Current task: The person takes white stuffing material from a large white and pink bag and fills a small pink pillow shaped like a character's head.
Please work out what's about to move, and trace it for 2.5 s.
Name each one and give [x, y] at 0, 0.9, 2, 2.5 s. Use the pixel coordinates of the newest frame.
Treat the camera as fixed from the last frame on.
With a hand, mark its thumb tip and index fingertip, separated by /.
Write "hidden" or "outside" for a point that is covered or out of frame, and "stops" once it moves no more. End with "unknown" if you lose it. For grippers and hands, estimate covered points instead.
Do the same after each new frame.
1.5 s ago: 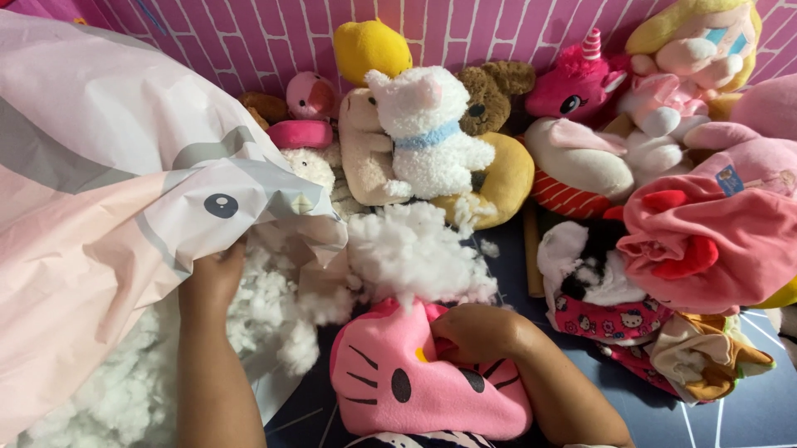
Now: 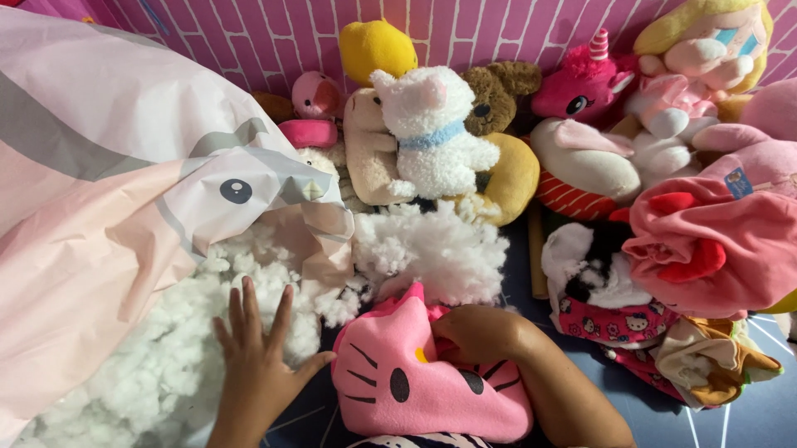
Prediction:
pink character-head pillow: [423, 373] [430, 374] [439, 295] [424, 330]
clump of white stuffing: [427, 253] [415, 251] [434, 218] [434, 218]
left hand: [334, 357]/[288, 288] [408, 289]/[395, 265] [387, 284]/[406, 251] [426, 313]/[415, 267]
right hand: [440, 357]/[446, 347] [444, 356]/[458, 349] [458, 244]/[464, 227] [436, 287]/[429, 268]

